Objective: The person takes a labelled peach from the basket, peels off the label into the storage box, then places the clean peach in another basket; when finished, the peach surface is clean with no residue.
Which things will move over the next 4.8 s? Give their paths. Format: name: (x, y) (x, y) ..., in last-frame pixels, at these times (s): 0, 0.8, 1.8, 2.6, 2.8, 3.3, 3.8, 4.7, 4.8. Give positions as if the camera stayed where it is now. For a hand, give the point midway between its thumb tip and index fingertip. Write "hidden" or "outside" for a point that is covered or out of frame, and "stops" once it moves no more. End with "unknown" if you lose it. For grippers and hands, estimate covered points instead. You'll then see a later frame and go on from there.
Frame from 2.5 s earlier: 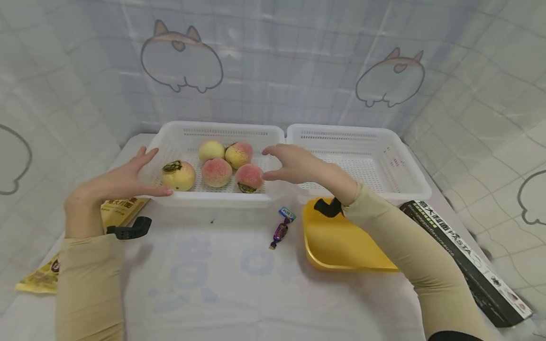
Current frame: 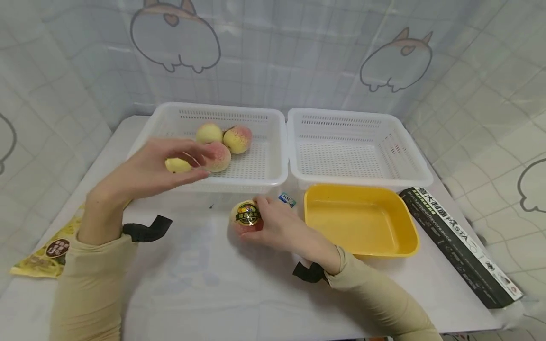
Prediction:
pink and yellow peach: (247, 218) (253, 223) (254, 223) (254, 224) (255, 225) (254, 224) (254, 223) (240, 224) (244, 221)
black and gold label: (247, 215) (256, 216) (257, 218) (326, 218) stops
left hand: (202, 171) (251, 220) (252, 226) (251, 226) (250, 226) (250, 225) (250, 226) (139, 155) (139, 157)
right hand: (239, 225) (249, 211) (250, 208) (318, 215) (314, 214) (324, 215) (265, 221) (232, 229) (235, 225)

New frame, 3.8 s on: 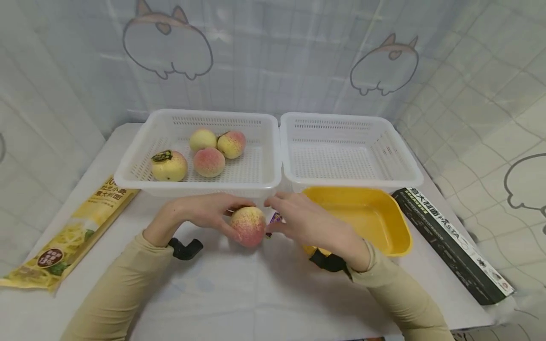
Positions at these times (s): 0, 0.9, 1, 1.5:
pink and yellow peach: (248, 226) (235, 227) (238, 224) (308, 134)
left hand: (244, 229) (132, 161) stops
right hand: (259, 223) (226, 232) (229, 228) (296, 133)

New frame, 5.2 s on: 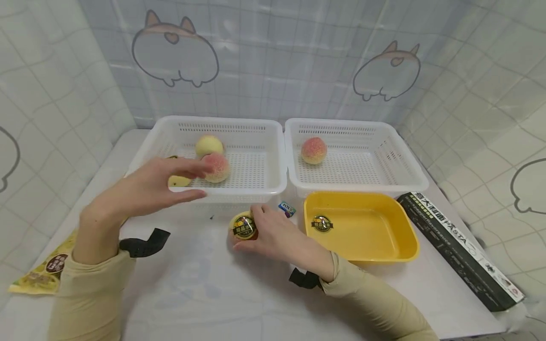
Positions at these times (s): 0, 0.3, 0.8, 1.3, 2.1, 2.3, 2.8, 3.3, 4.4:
pink and yellow peach: (244, 229) (249, 230) (251, 235) (252, 235) (252, 233) (252, 233) (252, 234) (252, 234) (253, 223)
black and gold label: (244, 227) (251, 228) (252, 232) (253, 233) (347, 223) stops
left hand: (200, 186) (227, 231) (241, 238) (245, 239) (244, 230) (243, 231) (244, 232) (244, 231) (132, 170)
right hand: (236, 235) (242, 237) (244, 227) (244, 227) (337, 218) (341, 221) (338, 223) (336, 219) (244, 227)

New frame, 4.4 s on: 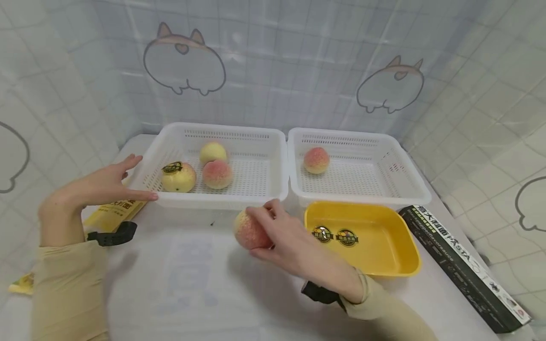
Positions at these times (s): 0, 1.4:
pink and yellow peach: (253, 229) (342, 162)
right hand: (243, 232) (332, 152)

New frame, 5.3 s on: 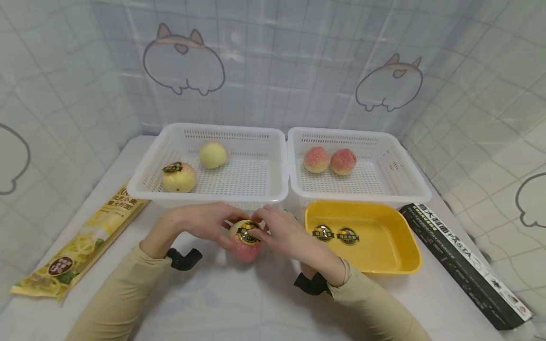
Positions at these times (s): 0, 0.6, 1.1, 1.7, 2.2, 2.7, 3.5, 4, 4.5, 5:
pink and yellow peach: (246, 241) (246, 242) (246, 239) (246, 240) (247, 240) (247, 240) (237, 240) (233, 239) (288, 184) (368, 136)
black and gold label: (249, 233) (249, 233) (345, 213) (376, 238) stops
left hand: (240, 242) (241, 243) (239, 243) (240, 242) (240, 241) (241, 241) (191, 207) (143, 175) stops
right hand: (242, 231) (244, 229) (335, 211) (366, 234) (364, 234) (354, 218) (227, 244) (223, 246) (280, 185) (361, 131)

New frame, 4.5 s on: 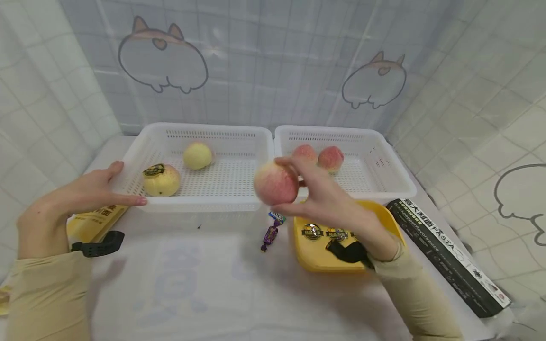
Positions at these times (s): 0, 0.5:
pink and yellow peach: (276, 184) (355, 133)
right hand: (267, 185) (348, 128)

